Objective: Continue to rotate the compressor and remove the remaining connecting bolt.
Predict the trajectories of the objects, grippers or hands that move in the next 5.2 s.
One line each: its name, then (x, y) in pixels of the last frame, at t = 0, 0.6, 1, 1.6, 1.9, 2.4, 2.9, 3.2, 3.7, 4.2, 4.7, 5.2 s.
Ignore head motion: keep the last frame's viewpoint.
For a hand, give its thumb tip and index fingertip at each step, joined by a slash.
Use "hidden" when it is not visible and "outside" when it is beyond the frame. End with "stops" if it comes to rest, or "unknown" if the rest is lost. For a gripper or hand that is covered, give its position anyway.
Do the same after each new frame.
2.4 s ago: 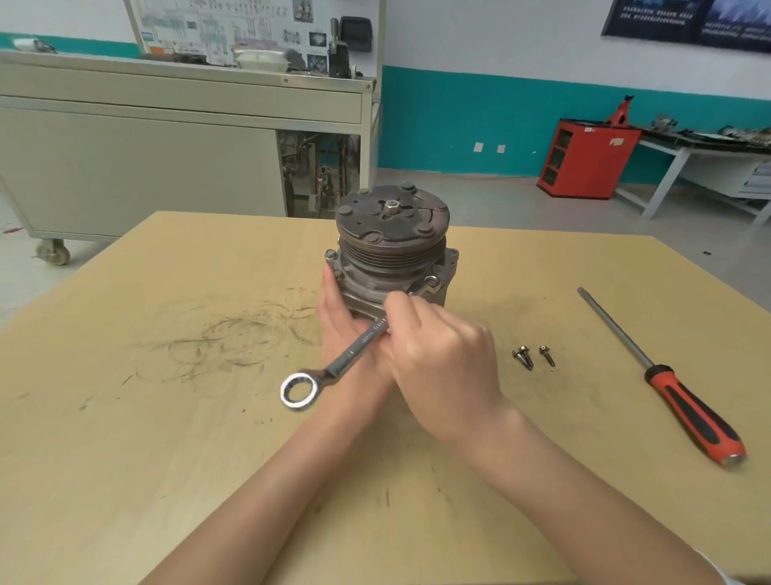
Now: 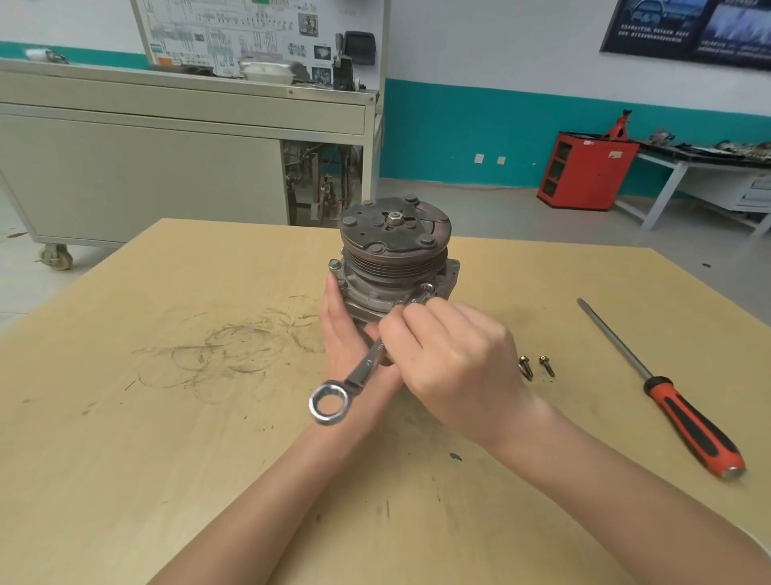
silver ring wrench: (377, 350) (430, 369) (488, 246) (484, 258) (369, 329) (427, 355) (483, 249) (523, 222) (377, 332) (398, 352) (490, 255) (532, 233)
left hand: (382, 329)/(338, 285) (421, 335)/(329, 267) (425, 344)/(334, 272) (422, 341)/(329, 271) (421, 323)/(344, 272) (414, 326)/(331, 270) (420, 342)/(330, 269) (419, 342)/(327, 271) (436, 315)/(338, 269) (393, 313)/(325, 273) (420, 344)/(333, 273) (420, 343)/(331, 274)
right hand: (385, 305)/(407, 335) (408, 331)/(426, 325) (478, 240)/(471, 246) (433, 251)/(457, 277) (372, 285)/(400, 322) (406, 315)/(423, 331) (468, 238)/(454, 249) (512, 191)/(482, 228) (395, 285)/(433, 344) (408, 308)/(413, 328) (474, 248)/(455, 253) (479, 209)/(465, 251)

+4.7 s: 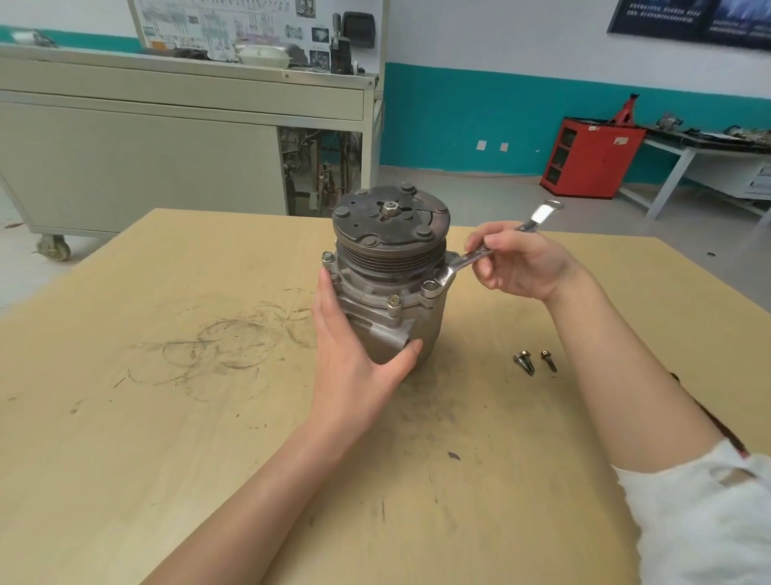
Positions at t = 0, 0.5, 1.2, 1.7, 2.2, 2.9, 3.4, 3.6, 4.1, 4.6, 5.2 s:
silver ring wrench: (492, 247) (537, 225) (424, 358) (498, 247) (543, 240) (404, 348) (503, 249) (499, 241) (458, 326) (386, 352) (496, 244)
left hand: (417, 340)/(325, 267) (418, 339)/(324, 268) (406, 313)/(317, 261) (418, 339)/(324, 267) (417, 338)/(323, 267) (378, 301)/(328, 266) (417, 338)/(319, 263) (415, 337)/(319, 264) (419, 336)/(320, 263) (406, 305)/(337, 261) (416, 337)/(318, 266)
right hand: (475, 240)/(454, 245) (480, 199)/(464, 244) (399, 316)/(417, 333) (475, 238)/(462, 250) (482, 207)/(468, 248) (378, 308)/(413, 330) (477, 250)/(465, 247) (487, 230)/(471, 240) (428, 291)/(454, 301) (406, 308)/(415, 314) (478, 237)/(474, 241)

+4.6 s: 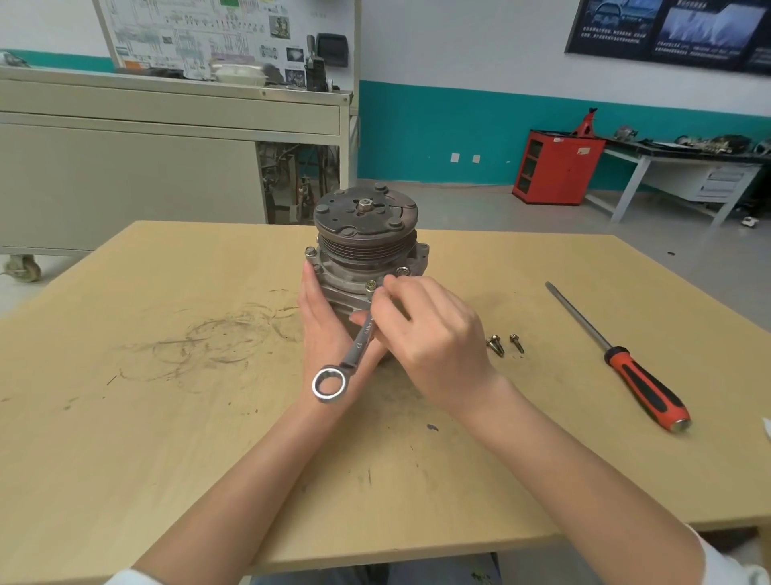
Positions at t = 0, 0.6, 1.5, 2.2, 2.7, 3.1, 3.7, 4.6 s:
metal compressor with pulley: (366, 255) (366, 269) (367, 263) (367, 271) stops
silver ring wrench: (366, 329) (459, 233) (399, 354) (448, 228) (465, 305) (493, 296) (502, 212) (467, 325)
left hand: (383, 290)/(319, 254) (394, 321)/(302, 258) (392, 317)/(306, 259) (395, 321)/(303, 257) stops
right hand: (383, 290)/(390, 294) (444, 228)/(440, 230) (381, 309)/(394, 300) (442, 217)/(432, 212) (420, 286)/(414, 273) (453, 277)/(433, 273) (474, 201)/(451, 219) (435, 293)/(414, 291)

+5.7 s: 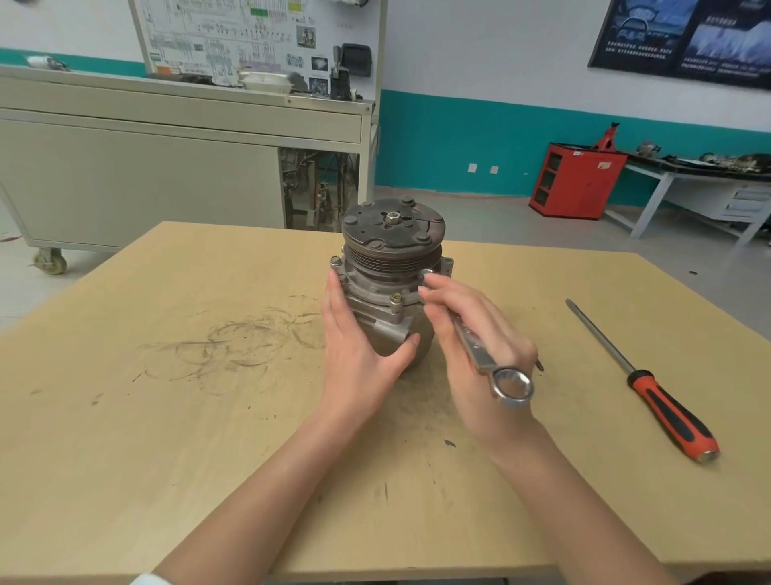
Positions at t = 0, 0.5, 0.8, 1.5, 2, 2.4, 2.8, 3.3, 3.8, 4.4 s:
silver ring wrench: (465, 334) (466, 349) (528, 302) (524, 233) (456, 349) (456, 352) (472, 241) (525, 250) (395, 339) (465, 239)
left hand: (419, 331)/(332, 266) (419, 330)/(334, 265) (416, 334)/(330, 266) (416, 333)/(329, 265) (424, 330)/(334, 264) (421, 330)/(330, 265) (417, 333)/(332, 265) (414, 333)/(331, 267) (392, 310)/(339, 268) (415, 333)/(331, 268)
right hand: (435, 303)/(429, 293) (442, 320)/(434, 307) (486, 287)/(472, 282) (491, 221)/(472, 235) (432, 312)/(434, 302) (437, 316)/(433, 310) (463, 233)/(460, 230) (495, 229)/(461, 244) (397, 320)/(404, 299) (462, 226)/(451, 225)

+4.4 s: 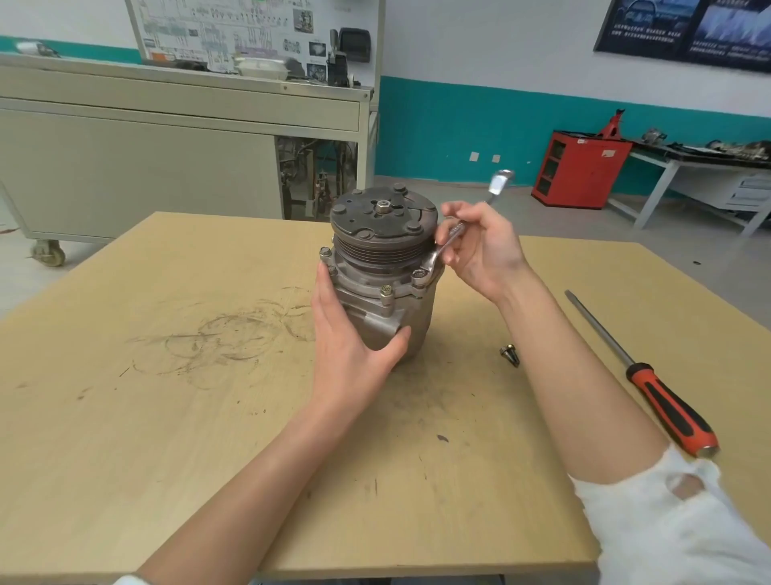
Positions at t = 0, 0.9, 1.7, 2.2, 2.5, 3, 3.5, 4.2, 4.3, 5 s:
silver ring wrench: (459, 229) (446, 245) (540, 297) (455, 345) (483, 350) (465, 228) (445, 316) (387, 335) (404, 344) (362, 316)
left hand: (407, 326)/(319, 260) (409, 327)/(319, 257) (409, 326)/(320, 256) (411, 325)/(320, 258) (407, 326)/(320, 260) (407, 328)/(320, 258) (408, 324)/(319, 257) (399, 303)/(323, 260) (405, 309)/(320, 257) (411, 319)/(326, 260)
right hand: (456, 215)/(444, 215) (411, 277)/(418, 273) (504, 269)/(471, 268) (435, 295)/(434, 268) (445, 301)/(430, 280) (441, 211)/(445, 211) (420, 289)/(423, 275) (378, 307)/(396, 290) (388, 302)/(405, 286) (372, 279)/(385, 284)

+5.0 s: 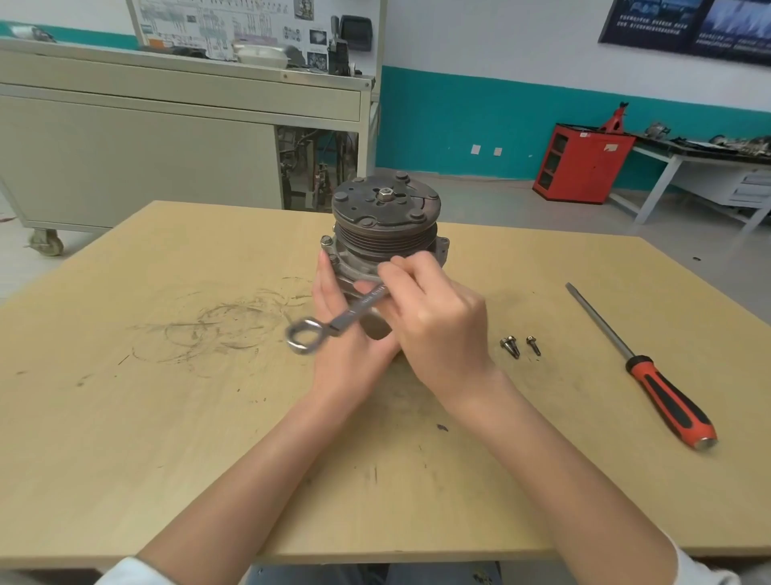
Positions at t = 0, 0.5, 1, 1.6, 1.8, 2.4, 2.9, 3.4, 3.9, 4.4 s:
metal compressor with pulley: (385, 246) (385, 263) (385, 263) (386, 246) (384, 261) (385, 262) (386, 266) (390, 266) (394, 267) (397, 251)
silver ring wrench: (364, 304) (470, 221) (529, 205) (384, 317) (523, 262) (541, 190) (474, 196) (528, 312) (572, 263) (397, 333)
short metal bolt: (421, 264) (421, 264) (421, 264) (421, 264) (421, 264) (421, 264) (445, 229) (504, 294) (556, 351) (556, 351)
left hand: (412, 308)/(327, 249) (410, 317)/(321, 245) (414, 315)/(329, 240) (406, 317)/(330, 249) (411, 316)/(319, 245) (410, 316)/(321, 247) (392, 303)/(312, 203) (408, 302)/(344, 226) (407, 283)/(313, 207) (409, 289)/(331, 219)
right hand: (374, 267)/(388, 272) (455, 211)/(454, 208) (461, 194)/(445, 213) (385, 274)/(398, 280) (480, 246)/(461, 252) (506, 199)/(490, 215) (445, 228)/(445, 228) (527, 334)/(527, 342) (549, 263)/(535, 271) (408, 291)/(416, 290)

